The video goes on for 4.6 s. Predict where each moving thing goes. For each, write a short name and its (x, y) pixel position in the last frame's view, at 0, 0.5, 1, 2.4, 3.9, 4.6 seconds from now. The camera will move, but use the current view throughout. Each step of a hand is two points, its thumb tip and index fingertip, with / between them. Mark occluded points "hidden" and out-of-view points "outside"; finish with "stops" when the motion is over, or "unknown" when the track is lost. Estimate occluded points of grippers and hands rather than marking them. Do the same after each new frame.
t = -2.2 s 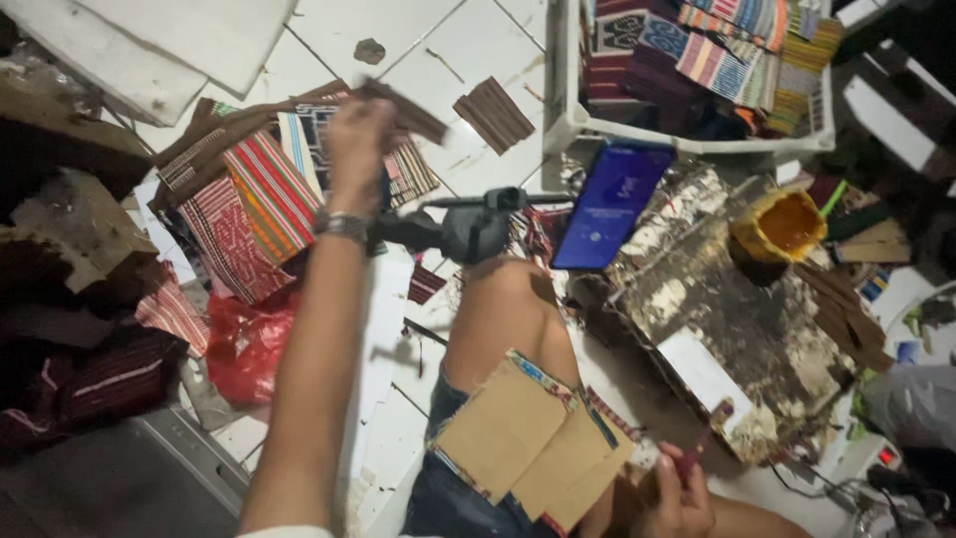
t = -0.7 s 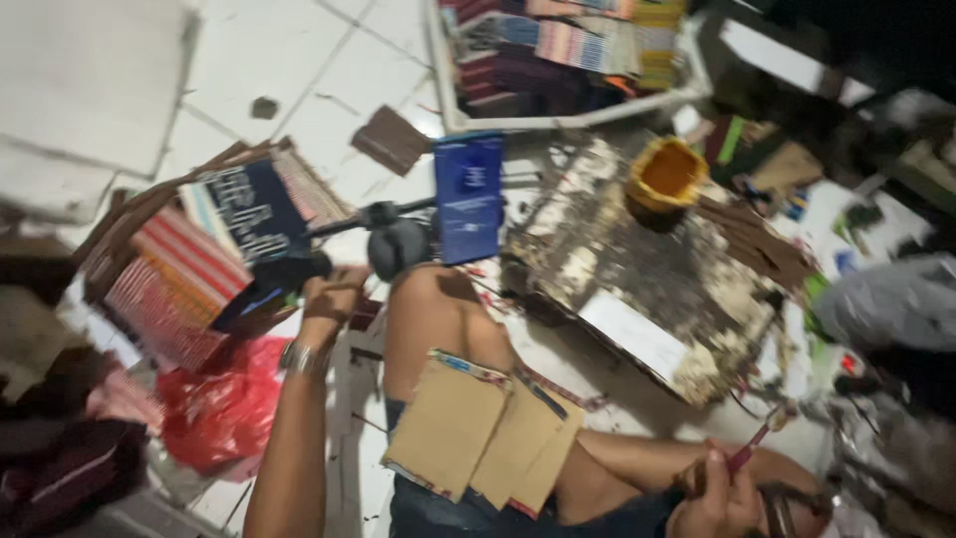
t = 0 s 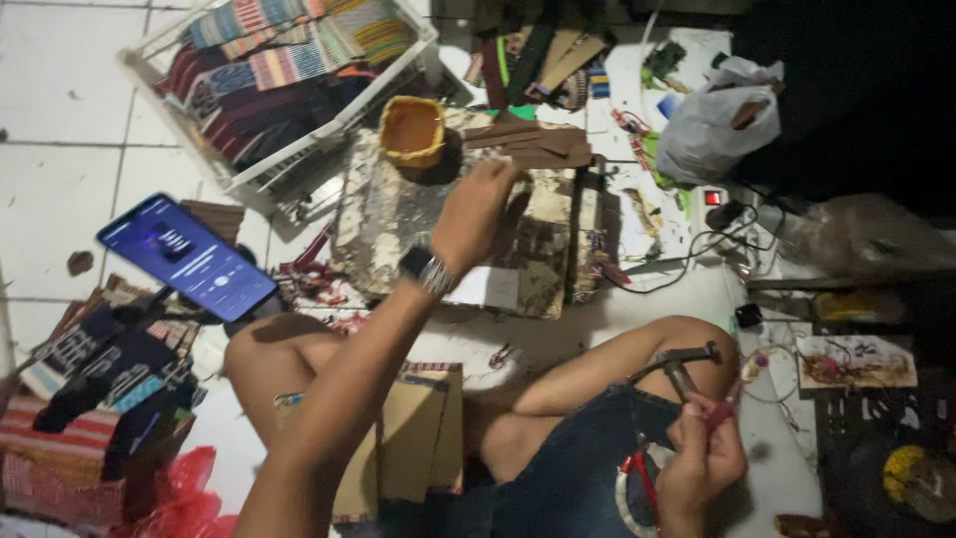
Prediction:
pink toothbrush used for glue: (727, 403) (712, 401) (673, 370) (577, 304) (609, 251) (434, 135)
brown leather strip: hidden (547, 152) (555, 216) (557, 272) (550, 274) hidden
left hand: (525, 195)/(525, 180) (545, 138)/(552, 135) (542, 186)/(547, 191) (558, 235)/(548, 235) (543, 309)/(553, 239) (543, 306)/(518, 264)
right hand: (693, 409)/(687, 400) (685, 405)/(679, 395) (643, 380)/(634, 360) (555, 313)/(555, 334) (607, 275)/(595, 266) (456, 144)/(445, 132)

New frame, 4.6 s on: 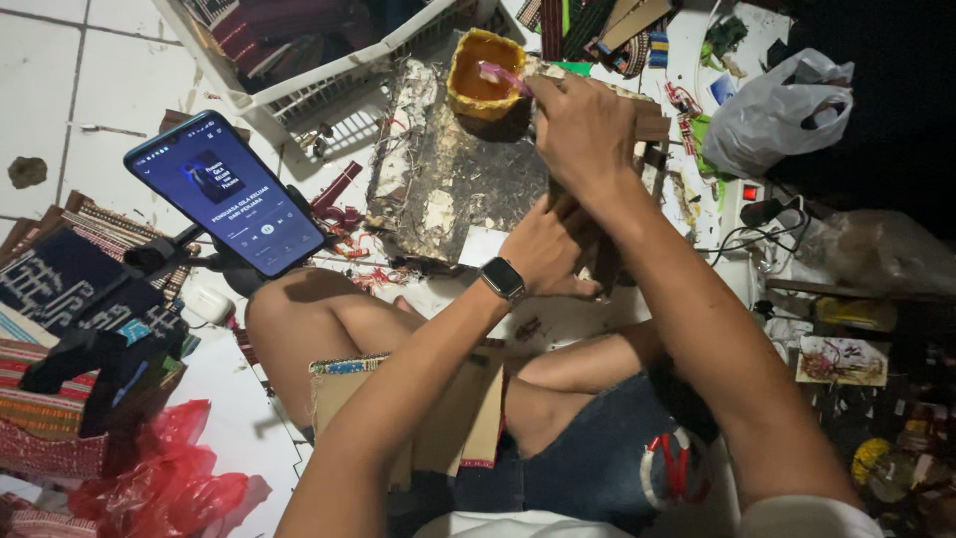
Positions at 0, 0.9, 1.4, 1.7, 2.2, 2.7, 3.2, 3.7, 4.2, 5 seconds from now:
pink toothbrush used for glue: (520, 85) (735, 150) (939, 212) (812, 331) (713, 345) (680, 323) (672, 315) (674, 291) (673, 267) (676, 238)
left hand: (601, 289)/(574, 240) (600, 288)/(619, 220) stops
right hand: (544, 100)/(532, 83) outside outside (842, 346)/(831, 333) (740, 352)/(730, 345) (702, 330)/(692, 324) (693, 320)/(683, 316) (691, 300)/(682, 291) (690, 279)/(684, 269) (690, 250)/(686, 239)

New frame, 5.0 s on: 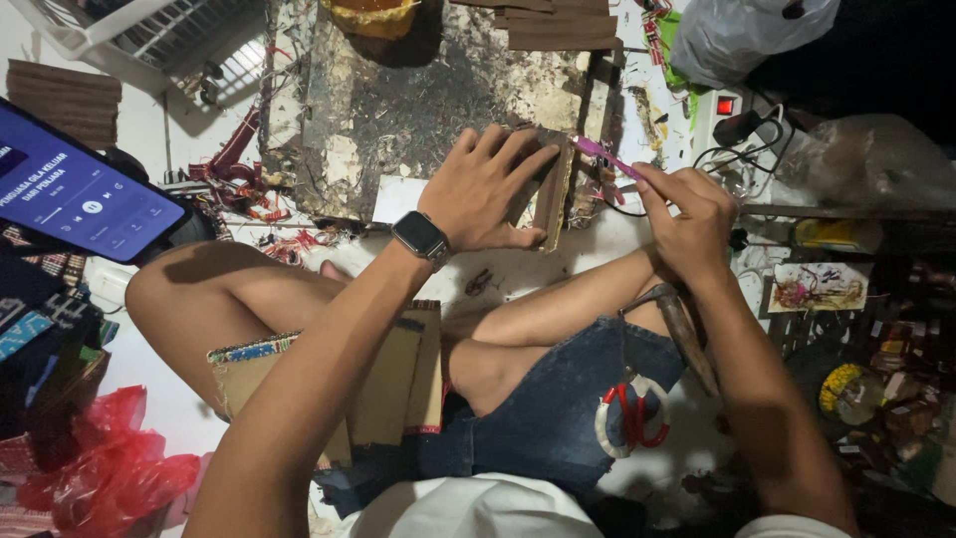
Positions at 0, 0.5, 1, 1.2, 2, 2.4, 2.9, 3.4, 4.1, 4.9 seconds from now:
pink toothbrush used for glue: (623, 167) (625, 169) (630, 193) (619, 200) (620, 189) (620, 218) (610, 252) (607, 270) (619, 214) (615, 267)
right hand: (640, 181)/(634, 168) (641, 186)/(633, 173) (642, 204)/(635, 193) (638, 213)/(630, 202) (639, 202)/(631, 189) (638, 231)/(630, 220) (630, 261)/(618, 246) (623, 275)/(614, 265) (634, 231)/(630, 219) (629, 275)/(622, 264)

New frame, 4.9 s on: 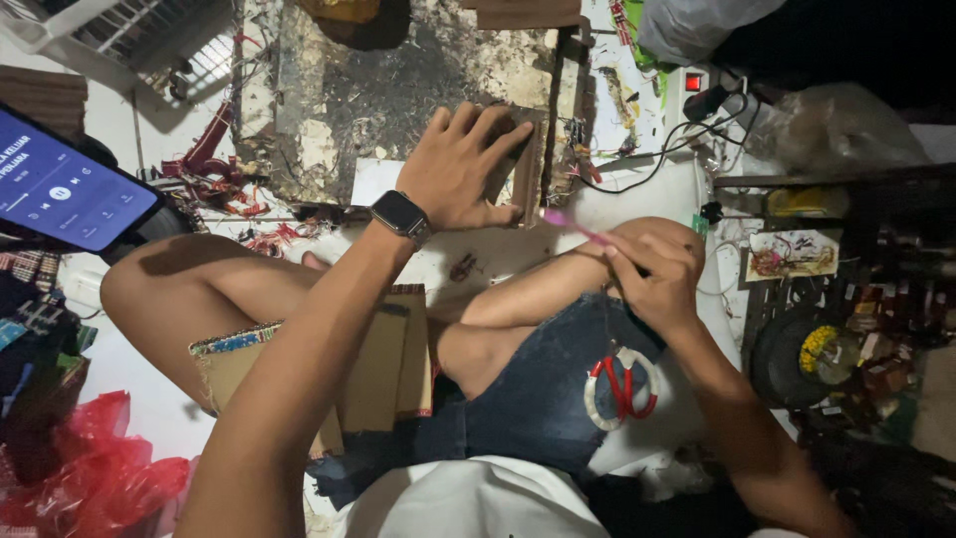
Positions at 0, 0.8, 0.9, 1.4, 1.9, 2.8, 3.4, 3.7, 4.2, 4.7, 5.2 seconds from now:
pink toothbrush used for glue: (593, 238) (598, 157) (596, 142) (588, 251) (573, 336) (617, 336) (536, 277) (425, 291) (403, 268) (450, 258) (471, 250)
brown leather strip: (527, 172) (529, 171) (527, 171) (528, 171) (521, 161) (552, 169) (419, 269) (304, 306) outside outside outside
left hand: (514, 213)/(526, 130) (520, 214)/(526, 129) (521, 213)/(527, 127) (517, 214)/(527, 128) (512, 155)/(521, 106) (547, 145)/(545, 138) (349, 275)/(328, 256) (279, 324)/(278, 313) outside outside outside
right hand: (608, 245)/(600, 234) (613, 173)/(607, 159) (613, 161)/(606, 146) (603, 261)/(598, 254) (589, 360)/(579, 341) (622, 358)/(619, 327) (476, 302)/(478, 288) (376, 322)/(388, 315) (388, 305)/(384, 282) (429, 291)/(430, 276) (451, 285)/(450, 269)

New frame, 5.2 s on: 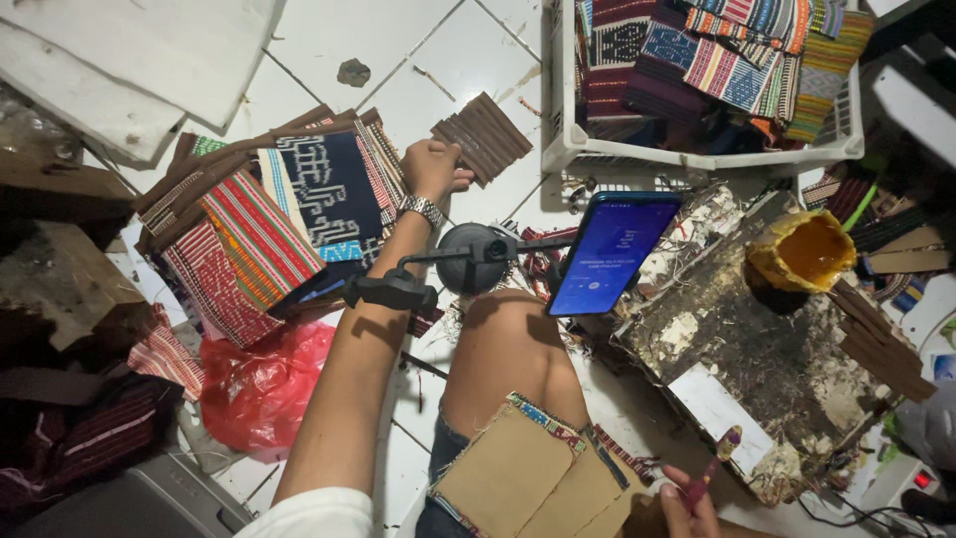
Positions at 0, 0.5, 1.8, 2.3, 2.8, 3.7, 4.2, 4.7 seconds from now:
pink toothbrush used for glue: (705, 477) (709, 482) outside outside outside (785, 500) (792, 499) (786, 493)
brown leather strip: hidden hidden outside (935, 381) outside (857, 492) (854, 489) (846, 485)
left hand: (459, 145)/(460, 156) (455, 141)/(451, 163) (853, 511)/(872, 481) (911, 365)/(922, 357) (933, 501)/(914, 488) (856, 449)/(841, 431) (847, 441)/(839, 429) (838, 438)/(848, 431)
right hand: (665, 487)/(665, 469) (672, 493)/(670, 478) outside outside outside (757, 486)/(746, 489) (762, 485)/(751, 490) (753, 481)/(741, 488)

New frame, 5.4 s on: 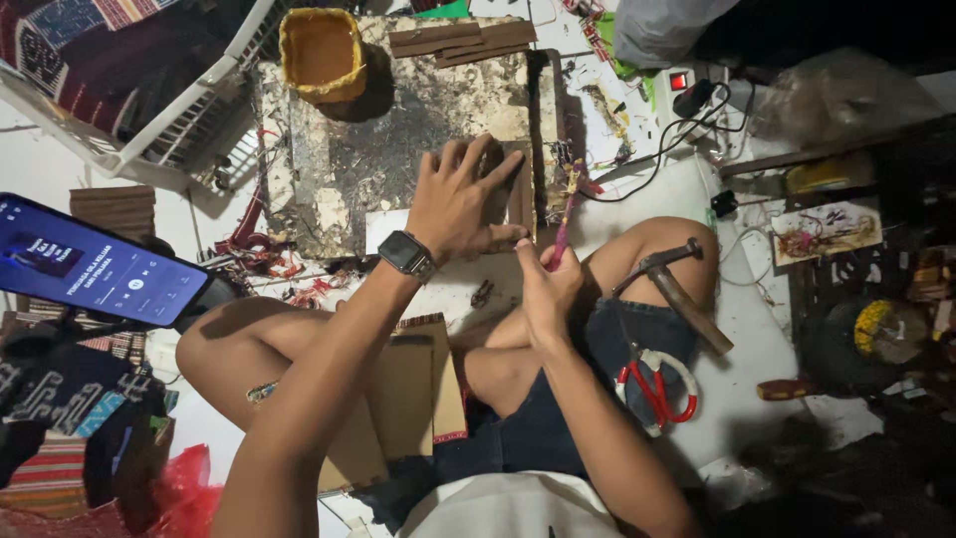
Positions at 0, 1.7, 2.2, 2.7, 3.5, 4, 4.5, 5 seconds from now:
pink toothbrush used for glue: (563, 229) outside hidden hidden (589, 242) (584, 242) (586, 217) (584, 192)
brown leather strip: (520, 194) (496, 208) (502, 209) (509, 207) (509, 202) stops
right hand: (524, 245)/(539, 264) outside unknown

